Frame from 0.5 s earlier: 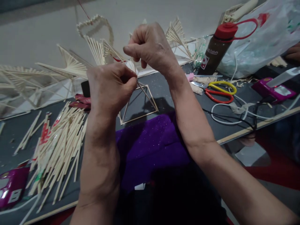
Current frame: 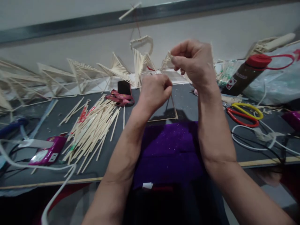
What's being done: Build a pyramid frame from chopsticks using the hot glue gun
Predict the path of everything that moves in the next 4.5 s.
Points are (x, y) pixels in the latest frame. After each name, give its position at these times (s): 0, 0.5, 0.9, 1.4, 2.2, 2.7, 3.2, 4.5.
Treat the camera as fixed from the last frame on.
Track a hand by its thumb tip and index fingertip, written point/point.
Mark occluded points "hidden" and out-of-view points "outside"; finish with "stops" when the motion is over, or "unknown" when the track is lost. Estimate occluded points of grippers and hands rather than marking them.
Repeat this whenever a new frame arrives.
left hand: (167, 87)/(172, 89) (169, 88)/(173, 92) (167, 89)/(170, 90) (170, 87)/(170, 89) (168, 96)/(163, 89) (164, 94)/(164, 96) (165, 94)/(165, 96) (163, 91)/(168, 90)
right hand: (171, 62)/(172, 56) (167, 65)/(169, 69) (174, 84)/(172, 82) (167, 89)/(169, 81) (168, 90)/(167, 89) (167, 90)/(167, 89) (168, 93)/(167, 90) (167, 90)/(165, 87)

